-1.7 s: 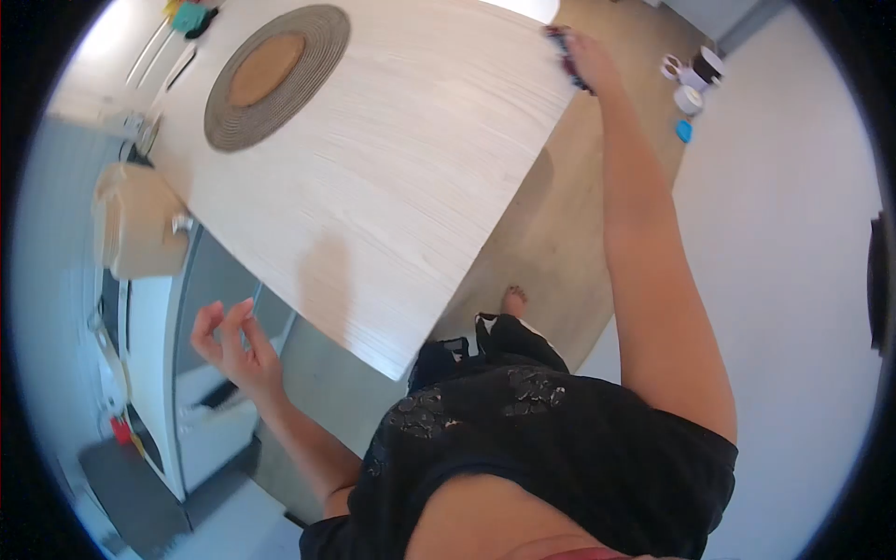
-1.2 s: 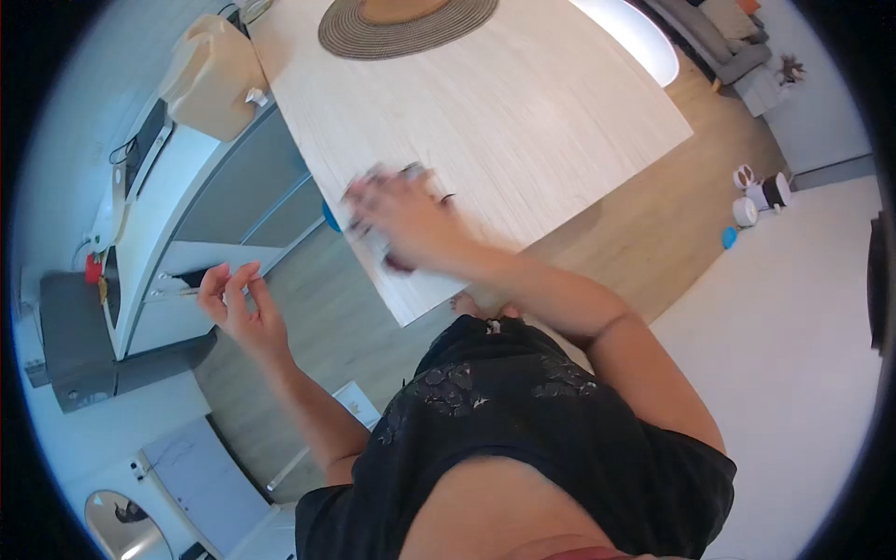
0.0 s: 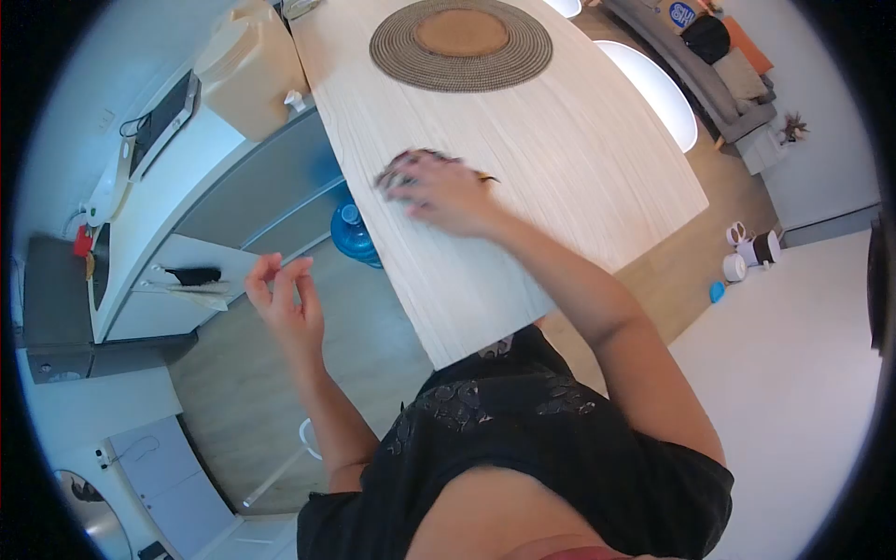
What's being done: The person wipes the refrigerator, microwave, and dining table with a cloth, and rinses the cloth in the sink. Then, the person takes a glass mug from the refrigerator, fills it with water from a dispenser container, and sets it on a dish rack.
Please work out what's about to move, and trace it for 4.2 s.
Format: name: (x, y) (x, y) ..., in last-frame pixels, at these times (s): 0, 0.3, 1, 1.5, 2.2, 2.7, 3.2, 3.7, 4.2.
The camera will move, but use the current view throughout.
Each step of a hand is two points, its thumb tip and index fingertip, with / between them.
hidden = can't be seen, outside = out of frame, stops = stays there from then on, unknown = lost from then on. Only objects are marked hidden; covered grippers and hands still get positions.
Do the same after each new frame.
multicolored rag cloth: (424, 179) (411, 134) (645, 151) (593, 108) (569, 25) (699, 194) (648, 208) (630, 169) (389, 319)
left hand: (300, 273)/(303, 262) (336, 270)/(342, 260) (539, 98)/(541, 83) (542, 90)/(526, 72) (536, 90)/(516, 77) (534, 93)/(514, 76) (623, 239)/(619, 213) (549, 453)/(540, 451) (480, 515)/(475, 513)
right hand: (414, 204)/(400, 191) (396, 152)/(383, 140) (645, 153)/(636, 146) (590, 127)/(577, 107) (560, 26)/(554, 15) (703, 209)/(698, 191) (652, 225)/(643, 209) (618, 180)/(605, 160) (397, 310)/(380, 321)

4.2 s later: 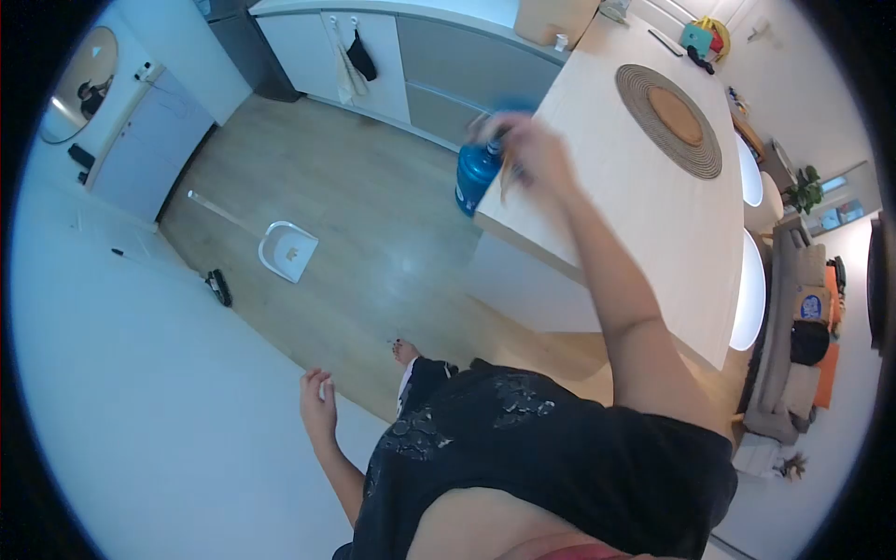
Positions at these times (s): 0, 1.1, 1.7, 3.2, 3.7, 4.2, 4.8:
multicolored rag cloth: (504, 147) (316, 25) outside (206, 36) (172, 42) (139, 51) (144, 64)
gray upper refrigerator door: hidden hidden outside outside outside (157, 18) (166, 15)
left hand: (330, 381)/(328, 376) (222, 130)/(223, 130) (189, 74)/(190, 73) outside unknown
right hand: (515, 147)/(498, 142) (321, 17)/(319, 19) outside (207, 30)/(211, 31) unknown

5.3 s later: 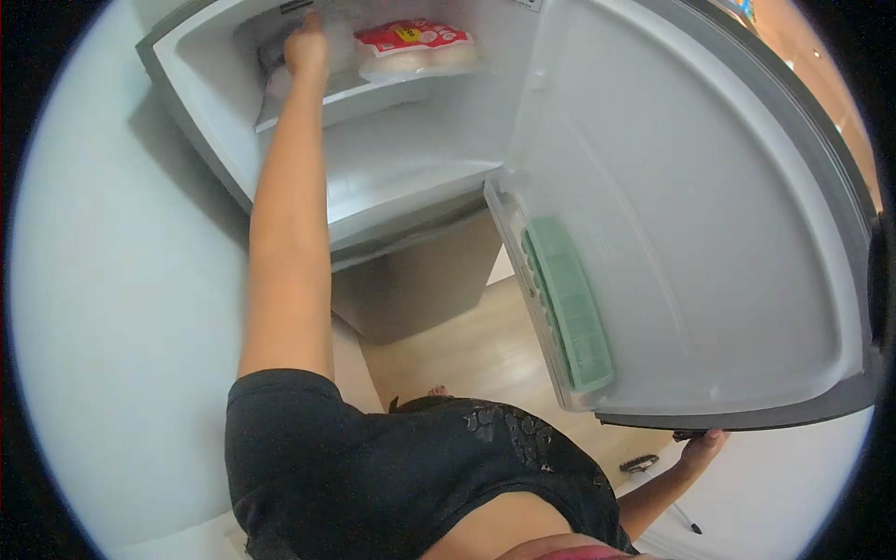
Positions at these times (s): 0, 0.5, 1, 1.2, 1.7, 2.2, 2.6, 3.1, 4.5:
multicolored rag cloth: (689, 435) (686, 420) (630, 377) (623, 366) (616, 355) (664, 423) (692, 249) (719, 173) (715, 134)
gray upper refrigerator door: (686, 224) (699, 247) (605, 219) (428, 218) (416, 74) (416, 74) (416, 74) hidden hidden
frosted glass mug: (336, 42) (315, 448) outside outside (576, 313) (692, 185) (720, 181) (727, 167) (734, 153)
left hand: (314, 12)/(309, 30) (216, 193)/(225, 221) outside outside/(335, 557) (516, 300)/(510, 313) (602, 157)/(605, 164) (679, 162)/(680, 170) (718, 162)/(717, 165) (731, 158)/(733, 162)
right hand: (718, 434)/(723, 401) (711, 422)/(712, 379) (660, 420)/(684, 364) (470, 403)/(438, 359) (618, 349)/(623, 337) (665, 408)/(663, 415) (704, 239)/(705, 238) (729, 159)/(729, 162) (738, 144)/(738, 142)

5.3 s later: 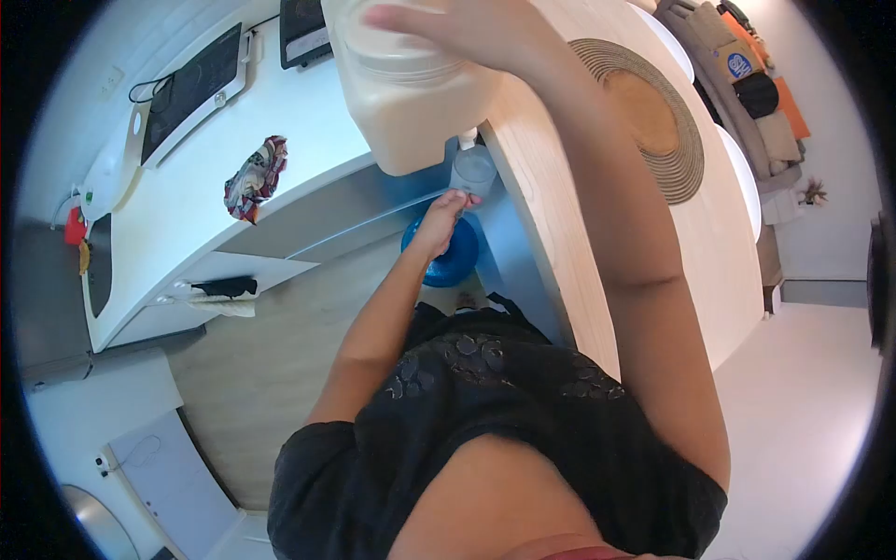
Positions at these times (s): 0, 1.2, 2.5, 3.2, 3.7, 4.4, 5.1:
cream water dispenser container: (413, 81) (414, 103) (411, 107) (409, 107) (409, 107) (410, 108) (419, 88)
right hand: (386, 18)/outside (374, 90)/(382, 21) (381, 117)/(381, 38) (385, 124)/(385, 43) (383, 124)/(383, 44) (385, 115)/(384, 39) (390, 22)/outside

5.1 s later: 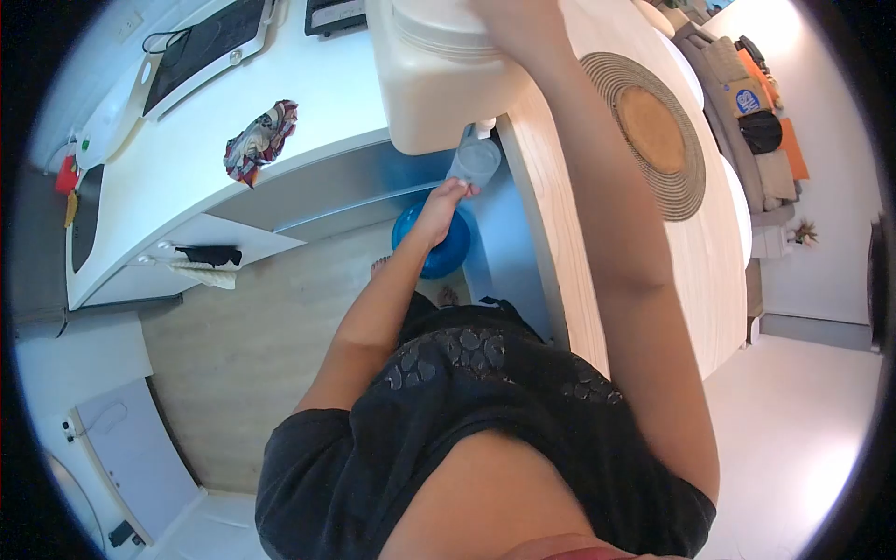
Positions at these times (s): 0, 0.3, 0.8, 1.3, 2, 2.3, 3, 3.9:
frosted glass mug: (475, 162) (475, 165) (475, 164) (473, 161) (419, 209) (313, 246) (108, 279) (64, 177)
left hand: (466, 183)/(471, 191) (465, 185)/(474, 192) (464, 186)/(471, 193) (461, 183)/(468, 192) (398, 236)/(413, 241) (289, 285)/(300, 296) (89, 315)/(99, 327) (43, 200)/(48, 211)
right hand: outside (511, 117)/(518, 110) (496, 117)/(500, 111) (499, 130)/(493, 124) (477, 147)/(456, 140) (341, 182)/(319, 178) (197, 182)/(193, 169) (210, 152)/(216, 131)

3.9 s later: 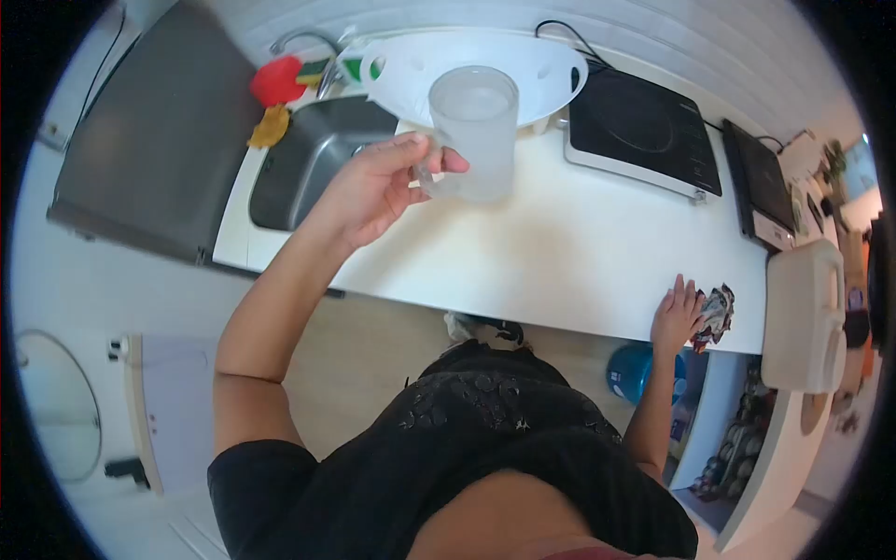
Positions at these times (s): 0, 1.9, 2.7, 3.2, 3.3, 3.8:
multicolored rag cloth: (713, 315) (713, 315) (713, 315) (708, 310) (706, 308) (675, 455)
frosted glass mug: (473, 132) (468, 64) stops
left hand: (419, 131)/(425, 172) (447, 58)/(450, 70) (443, 54)/(440, 57) (460, 127)/(433, 95) (491, 162)/(465, 126) (657, 371)/(671, 339)
right hand: (671, 293)/(682, 277) (674, 292)/(684, 278) (674, 295)/(685, 280) (705, 313)/(728, 311) (704, 320)/(724, 318) (679, 462)/(684, 461)

